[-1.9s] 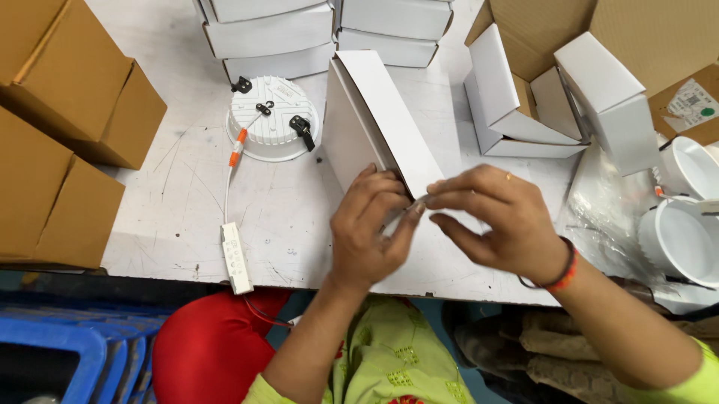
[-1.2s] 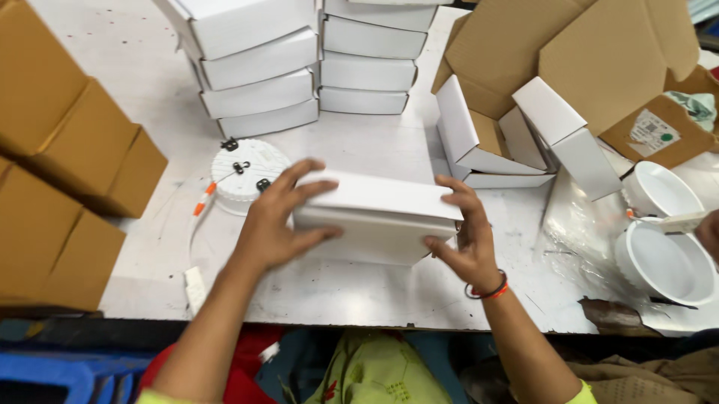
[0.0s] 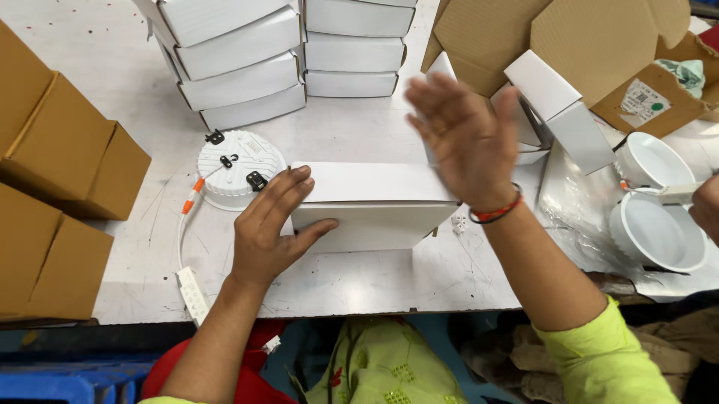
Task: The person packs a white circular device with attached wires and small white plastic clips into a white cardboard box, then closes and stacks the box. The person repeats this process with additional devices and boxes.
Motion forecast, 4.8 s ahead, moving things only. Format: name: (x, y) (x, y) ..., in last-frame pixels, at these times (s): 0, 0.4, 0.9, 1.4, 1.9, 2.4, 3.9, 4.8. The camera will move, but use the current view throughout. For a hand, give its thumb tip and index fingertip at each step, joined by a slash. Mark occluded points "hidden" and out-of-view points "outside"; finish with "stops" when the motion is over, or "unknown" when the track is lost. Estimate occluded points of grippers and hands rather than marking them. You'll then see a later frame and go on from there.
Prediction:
white cardboard box: (371, 204) (341, 212) (301, 219) (307, 258) (314, 257) (309, 235) (324, 243) (324, 252)
left hand: (338, 224)/(312, 184) (394, 233)/(371, 226) (373, 259)/(364, 256) (286, 271)/(276, 207) (221, 192)/(205, 194) (399, 311)/(380, 245) (361, 280)/(353, 232) (369, 287)/(365, 220)
right hand: (511, 110)/(444, 91) (395, 257)/(427, 205) (347, 275)/(376, 236) (357, 291)/(369, 229) (377, 293)/(376, 240) (378, 302)/(405, 247) (446, 290)/(457, 278) (423, 305)/(419, 281)

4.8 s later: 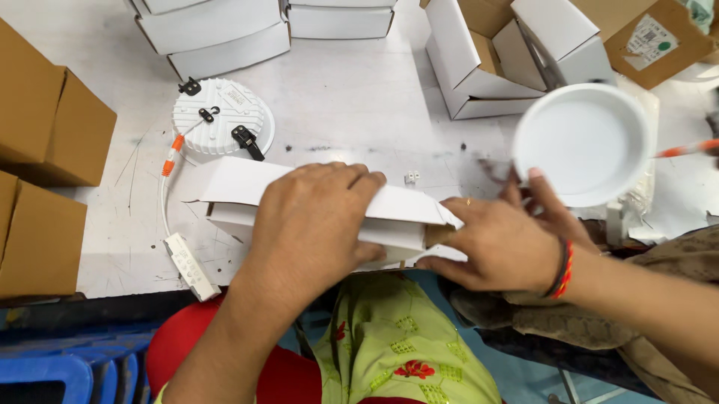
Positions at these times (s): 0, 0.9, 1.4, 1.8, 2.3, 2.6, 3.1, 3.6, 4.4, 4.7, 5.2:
white cardboard box: (326, 213) (322, 216) (315, 215) (305, 222) (285, 225) (277, 218) (274, 230) (282, 227) (288, 224) (296, 218) (299, 219)
left hand: (379, 250)/(374, 177) (380, 252)/(370, 179) (383, 252)/(374, 177) (186, 243)/(158, 175) (161, 176)/(148, 190) (146, 155)/(144, 180) (151, 224)/(129, 229) (240, 279)/(181, 244) (285, 229)/(246, 175) (295, 220)/(257, 173) (302, 229)/(263, 177)
right hand: (435, 267)/(430, 242) (430, 233)/(449, 230) (407, 257)/(414, 223) (455, 228)/(457, 178) (359, 253)/(362, 185) (351, 256)/(352, 185) (347, 246)/(340, 182) (359, 223)/(347, 175) (378, 184)/(377, 169) (381, 185)/(389, 185) (383, 187)/(383, 177)

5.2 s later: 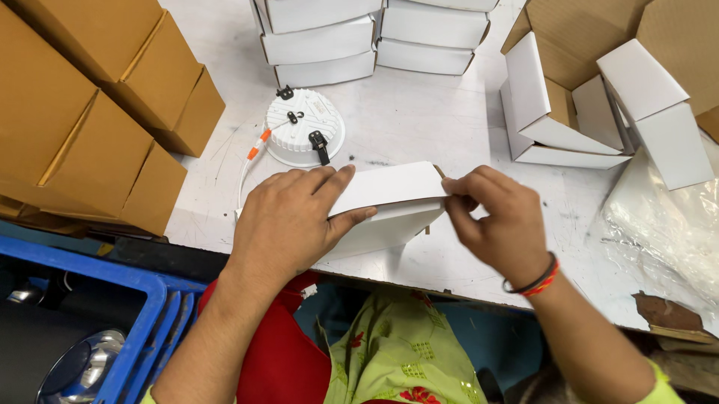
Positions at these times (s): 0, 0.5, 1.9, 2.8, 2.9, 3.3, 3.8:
white cardboard box: (368, 209) (364, 208) (382, 245) (365, 216) (365, 216) (370, 209) (352, 215)
left hand: (371, 216)/(347, 170) (372, 235)/(347, 170) (380, 280)/(366, 211) (361, 247)/(349, 176) (363, 244)/(351, 175) (376, 242)/(362, 165) (437, 221)/(434, 170)
right hand: (446, 196)/(447, 187) (432, 221)/(437, 194) (483, 268)/(465, 245) (426, 184)/(408, 188) (428, 184)/(410, 189) (433, 175)/(410, 176) (445, 221)/(446, 182)

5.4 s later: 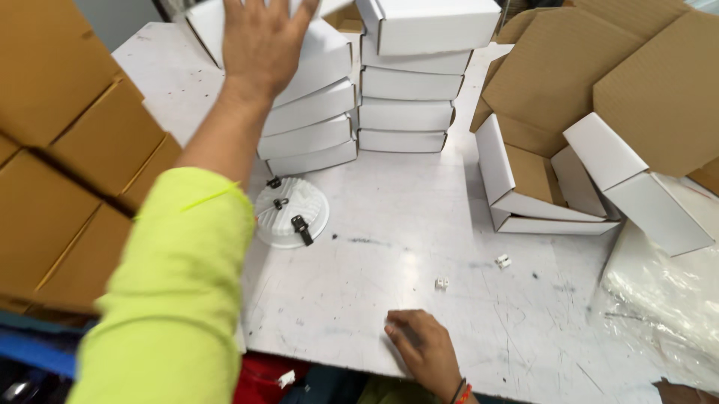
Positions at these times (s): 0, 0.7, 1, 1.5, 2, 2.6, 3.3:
right hand: (388, 332)/(391, 319) (451, 334)/(449, 330) (635, 350)/(650, 331) (672, 313)/(668, 301) (674, 304)/(673, 294) (680, 309)/(683, 299) (659, 321)/(658, 313)

